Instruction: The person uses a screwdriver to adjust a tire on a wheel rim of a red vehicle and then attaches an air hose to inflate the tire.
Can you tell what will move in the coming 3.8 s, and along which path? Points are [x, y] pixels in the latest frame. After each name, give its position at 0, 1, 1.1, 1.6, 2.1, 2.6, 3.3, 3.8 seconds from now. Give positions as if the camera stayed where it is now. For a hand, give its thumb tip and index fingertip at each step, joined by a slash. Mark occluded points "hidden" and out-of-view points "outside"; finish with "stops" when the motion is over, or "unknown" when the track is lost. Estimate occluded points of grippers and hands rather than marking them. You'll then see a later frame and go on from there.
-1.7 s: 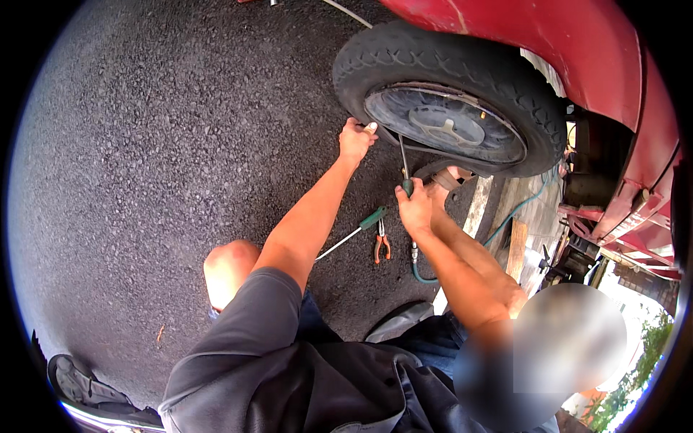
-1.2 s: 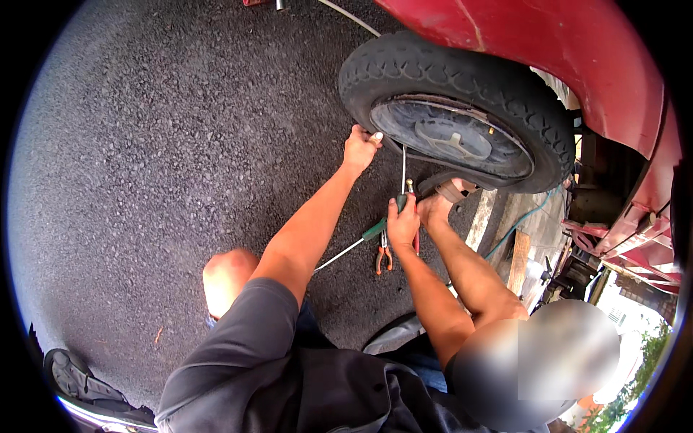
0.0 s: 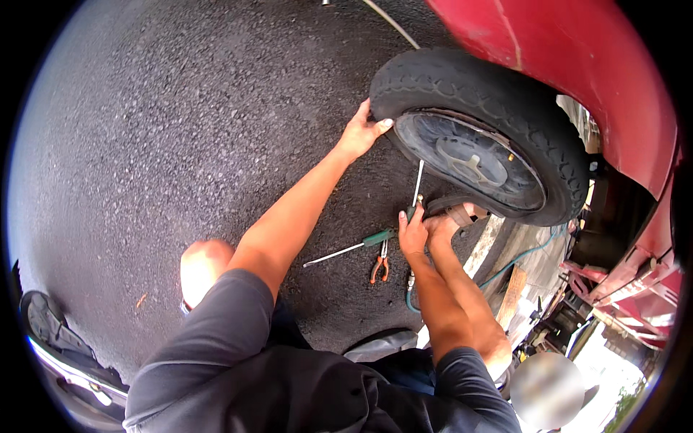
green-handled flat screwdriver: [416, 197] [434, 195] [429, 208] [515, 332] [420, 263] stops
wheel with black tire: [474, 146] [476, 143] [481, 149] [475, 135] [504, 162] [511, 172] [498, 156] [504, 151]
left hand: [396, 123]/[381, 98] [394, 121]/[378, 105] [399, 125]/[382, 110] [395, 105]/[372, 74] [456, 114]/[450, 45] [495, 139]/[507, 57] [524, 62]/[482, 17] [538, 77]/[509, 42]
right hand: [402, 213]/[418, 202] [431, 219]/[440, 208] [434, 230]/[442, 219] [508, 350]/[521, 336] [466, 250]/[484, 232] [533, 184]/[565, 158] [536, 180]/[566, 154] [535, 174]/[577, 124]

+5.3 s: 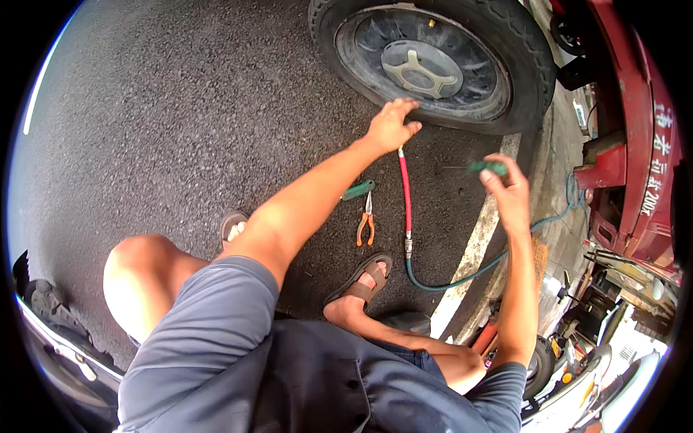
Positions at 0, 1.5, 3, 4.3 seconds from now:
green-handled flat screwdriver: [474, 167] [452, 102] [429, 111] [434, 111]
wheel with black tire: [428, 60] [445, 79] [449, 82] [455, 82]
left hand: [418, 126]/[417, 105] [446, 126]/[446, 128] [444, 126]/[450, 131] [414, 115]/[413, 121]
right hand: [480, 175]/[484, 162] [477, 115]/[479, 106] [443, 131]/[447, 114] [447, 112]/[448, 120]

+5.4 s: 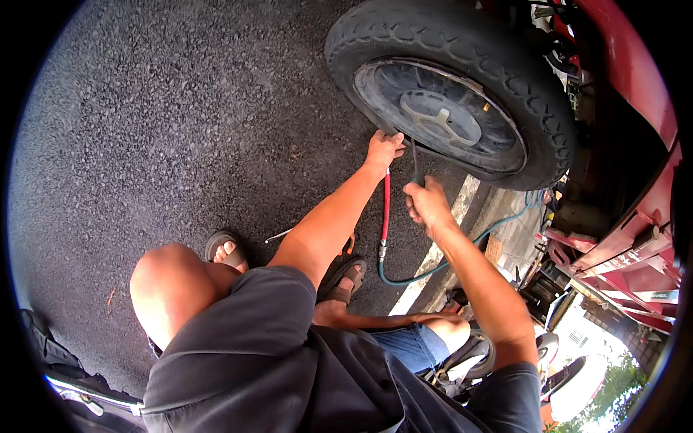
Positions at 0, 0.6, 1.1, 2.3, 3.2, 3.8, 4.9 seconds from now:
wheel with black tire: [446, 103] [438, 100] [438, 97] [432, 97] [433, 93] [432, 89] [446, 96]
left hand: [402, 134]/[397, 133] [398, 134]/[395, 133] [400, 132]/[396, 132] [398, 132]/[393, 130] [399, 130]/[392, 128] [397, 129]/[389, 128] [357, 81]/[337, 76]
right hand: [406, 187]/[411, 187] [398, 198]/[405, 197] [394, 198]/[403, 192] [389, 200]/[401, 188] [392, 199]/[404, 187] [390, 197]/[403, 184] [396, 199]/[410, 187]

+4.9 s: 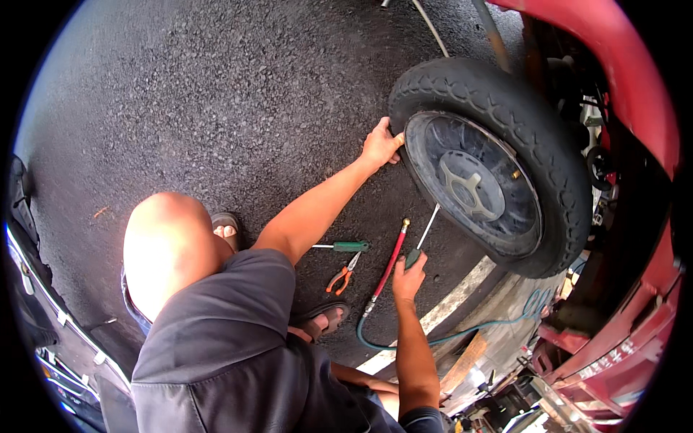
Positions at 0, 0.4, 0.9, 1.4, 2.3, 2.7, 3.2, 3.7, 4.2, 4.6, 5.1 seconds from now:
green-handled flat screwdriver: [421, 240] [422, 240] [425, 240] [427, 240] [435, 243] [434, 244] [396, 275] [397, 313] stops
wheel with black tire: [482, 173] [484, 172] [482, 171] [483, 169] [479, 166] [480, 167] [476, 169] [488, 161] [520, 210] [512, 207] [508, 209]
left hand: [408, 133]/[392, 123] [413, 163]/[398, 155] [414, 160]/[415, 178] [419, 174]/[424, 176] [422, 171]/[428, 173] [421, 171]/[427, 174] [417, 171]/[422, 172] [409, 164]/[409, 174] [558, 227]/[572, 170] [566, 212]/[574, 166] [574, 217]/[565, 158]
right hand: [403, 257]/[419, 250] [405, 256]/[420, 249] [407, 258]/[423, 250] [410, 259]/[426, 249] [422, 262]/[437, 250] [417, 266]/[431, 257] [392, 302]/[404, 288] [519, 258]/[525, 252] [512, 246]/[541, 247] [549, 249]/[541, 233] [552, 241]/[550, 233]

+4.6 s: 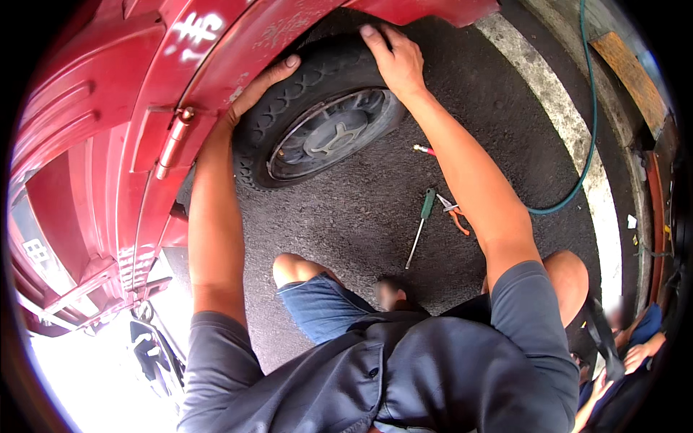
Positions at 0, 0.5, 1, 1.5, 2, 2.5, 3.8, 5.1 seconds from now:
wheel with black tire: [323, 117] [328, 117] [333, 107] [324, 115] [333, 113] [337, 116] [329, 118] [335, 114]
left hand: [297, 65]/[272, 48] [292, 59]/[273, 60] [293, 59]/[266, 53] [297, 40]/[288, 41] [306, 43]/[278, 40] [332, 87]/[310, 34] [362, 38]/[329, 26] [367, 43]/[338, 38]
right hand: [366, 33]/[371, 30] [360, 27]/[364, 21] [358, 30]/[363, 15] [319, 39]/[327, 21] [311, 43]/[321, 20] [368, 77]/[381, 29] [372, 17]/[384, 10] [393, 19]/[399, 15]

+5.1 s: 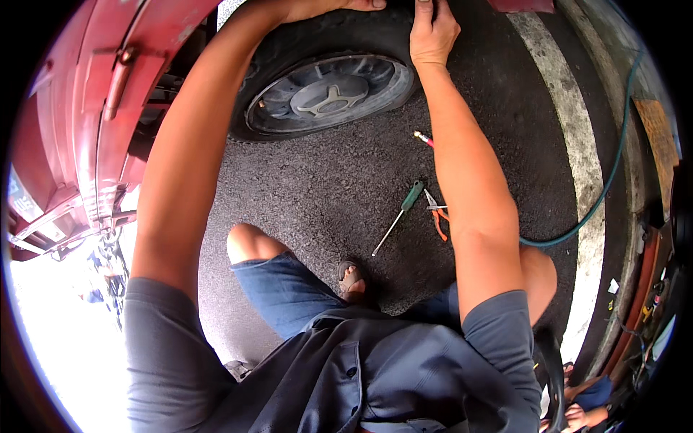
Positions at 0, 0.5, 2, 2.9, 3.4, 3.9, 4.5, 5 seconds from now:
green-handled flat screwdriver: hidden hidden [454, 204] [454, 204] [454, 204] [461, 206] [371, 112] [289, 132]
wheel with black tire: [327, 78] [330, 74] [331, 73] [316, 78] [337, 70] [351, 77] [382, 53] [387, 49]
left hand: [381, 6]/outside [370, 20]/outside outside outside outside [366, 113]/[377, 114] [414, 83]/[431, 79] [423, 82]/[434, 80]
right hand: outside outside outside [424, 9]/[422, 5] [446, 9]/[447, 5] [477, 205]/[485, 180] [468, 102]/[458, 76] [379, 78]/[364, 71]

